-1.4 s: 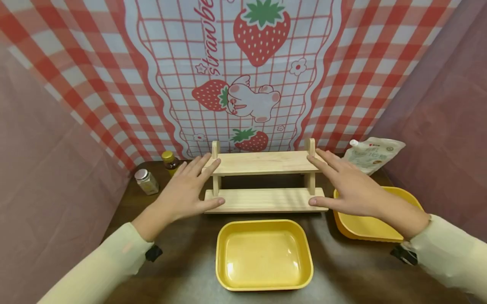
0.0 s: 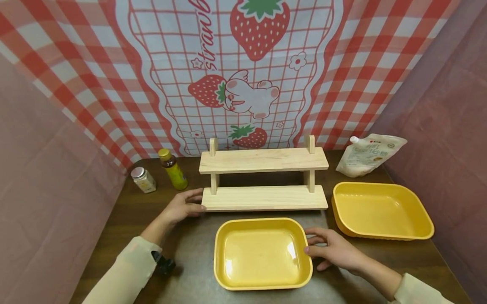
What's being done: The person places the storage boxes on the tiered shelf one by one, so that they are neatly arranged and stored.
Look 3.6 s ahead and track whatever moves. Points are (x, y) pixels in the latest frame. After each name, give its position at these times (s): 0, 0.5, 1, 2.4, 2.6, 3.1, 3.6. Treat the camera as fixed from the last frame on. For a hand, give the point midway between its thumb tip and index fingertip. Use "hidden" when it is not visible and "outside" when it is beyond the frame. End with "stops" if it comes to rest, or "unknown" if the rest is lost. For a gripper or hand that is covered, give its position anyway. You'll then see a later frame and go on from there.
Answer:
yellow plastic storage box: (263, 253) (263, 254) (263, 251) (270, 154) (269, 150) stops
right hand: (301, 239) (300, 241) (301, 238) (309, 144) (306, 140) (302, 142) (302, 142)

